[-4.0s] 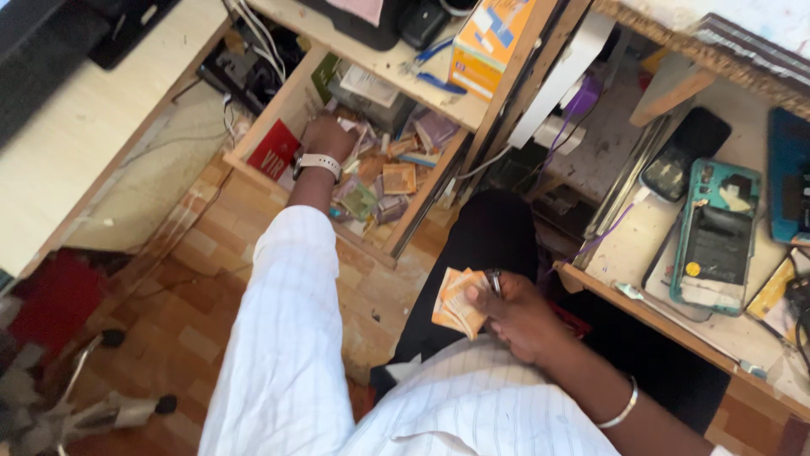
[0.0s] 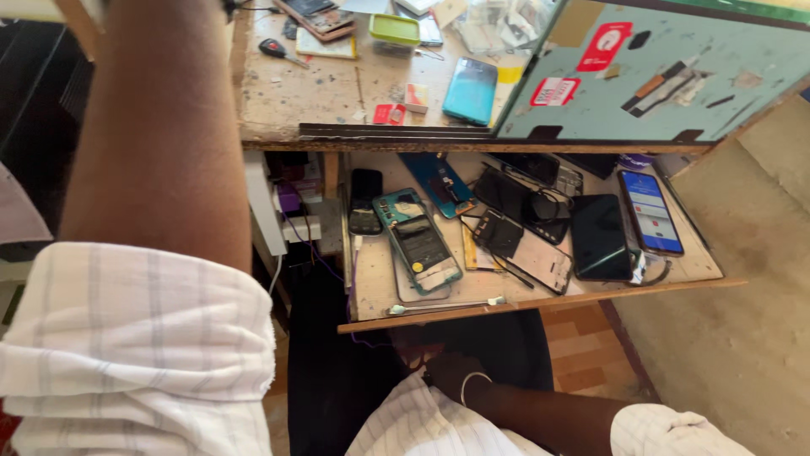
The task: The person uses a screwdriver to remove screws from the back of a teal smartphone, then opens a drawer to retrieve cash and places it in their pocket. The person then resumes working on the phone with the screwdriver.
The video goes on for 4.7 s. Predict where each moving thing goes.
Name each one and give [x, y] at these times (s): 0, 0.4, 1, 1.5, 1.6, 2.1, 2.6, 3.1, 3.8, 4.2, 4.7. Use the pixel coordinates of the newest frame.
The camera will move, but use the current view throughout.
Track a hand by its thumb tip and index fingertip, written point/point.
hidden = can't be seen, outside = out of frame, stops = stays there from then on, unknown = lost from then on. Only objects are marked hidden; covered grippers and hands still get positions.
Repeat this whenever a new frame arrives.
wooden cash drawer: [102, 372] [102, 372] [102, 372] [91, 350] [100, 334] [131, 298] stops
right hand: [419, 377]/[423, 373] [433, 382]/[430, 379] [432, 392]/[418, 372] [435, 394]/[416, 360] [447, 398]/[423, 353] [452, 392]/[423, 355] [429, 367]/[418, 351] [444, 374]/[446, 370] [427, 391]/[429, 378] [419, 381]/[421, 374] [419, 377]/[417, 364]

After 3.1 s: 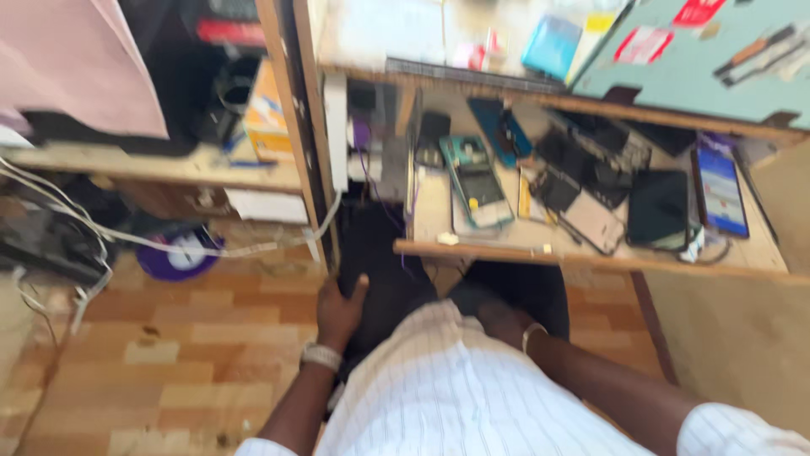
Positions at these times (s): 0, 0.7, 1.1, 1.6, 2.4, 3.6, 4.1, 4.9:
small silver screwdriver: hidden hidden hidden hidden hidden [550, 153] [522, 87] [523, 101]
left hand: [374, 261]/[334, 250] [365, 262]/[335, 258] [343, 246]/[328, 240] [481, 215]/[467, 204] [464, 211]/[449, 198] [476, 187]/[407, 129] [483, 195]/[420, 130] [406, 128]/[467, 135]
right hand: [472, 326]/[474, 325] [453, 338]/[457, 328] [447, 328]/[449, 324] [449, 323]/[449, 312] [448, 329]/[447, 312] [541, 140]/[525, 165] [520, 74]/[507, 89] [526, 101]/[529, 98]

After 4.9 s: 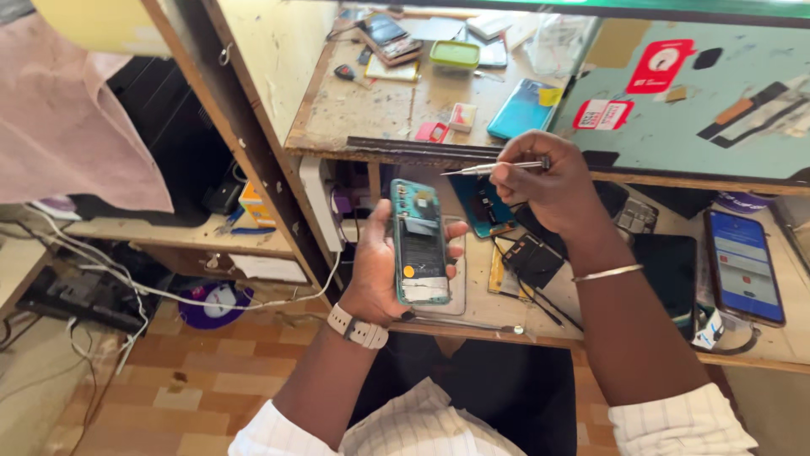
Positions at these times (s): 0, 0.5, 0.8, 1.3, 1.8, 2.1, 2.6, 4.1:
teal smartphone with open back: [419, 242] [432, 216] [434, 217] [425, 210] [442, 238] [432, 248] [439, 248] [411, 253]
small silver screwdriver: [497, 167] [496, 165] [525, 173] [513, 183] [513, 183] [499, 196] [505, 196] [451, 226]
left hand: [379, 198]/[441, 203] [412, 175]/[449, 195] [414, 169]/[448, 202] [411, 166]/[436, 196] [464, 205]/[461, 242] [453, 213]/[464, 234] [460, 215]/[462, 242] [415, 230]/[435, 226]
right hand: [500, 168]/[505, 164] [512, 154]/[510, 154] [543, 152]/[536, 158] [517, 167]/[512, 167] [484, 219]/[498, 195] [468, 233]/[489, 207] [477, 232]/[498, 206] [449, 232]/[448, 216]

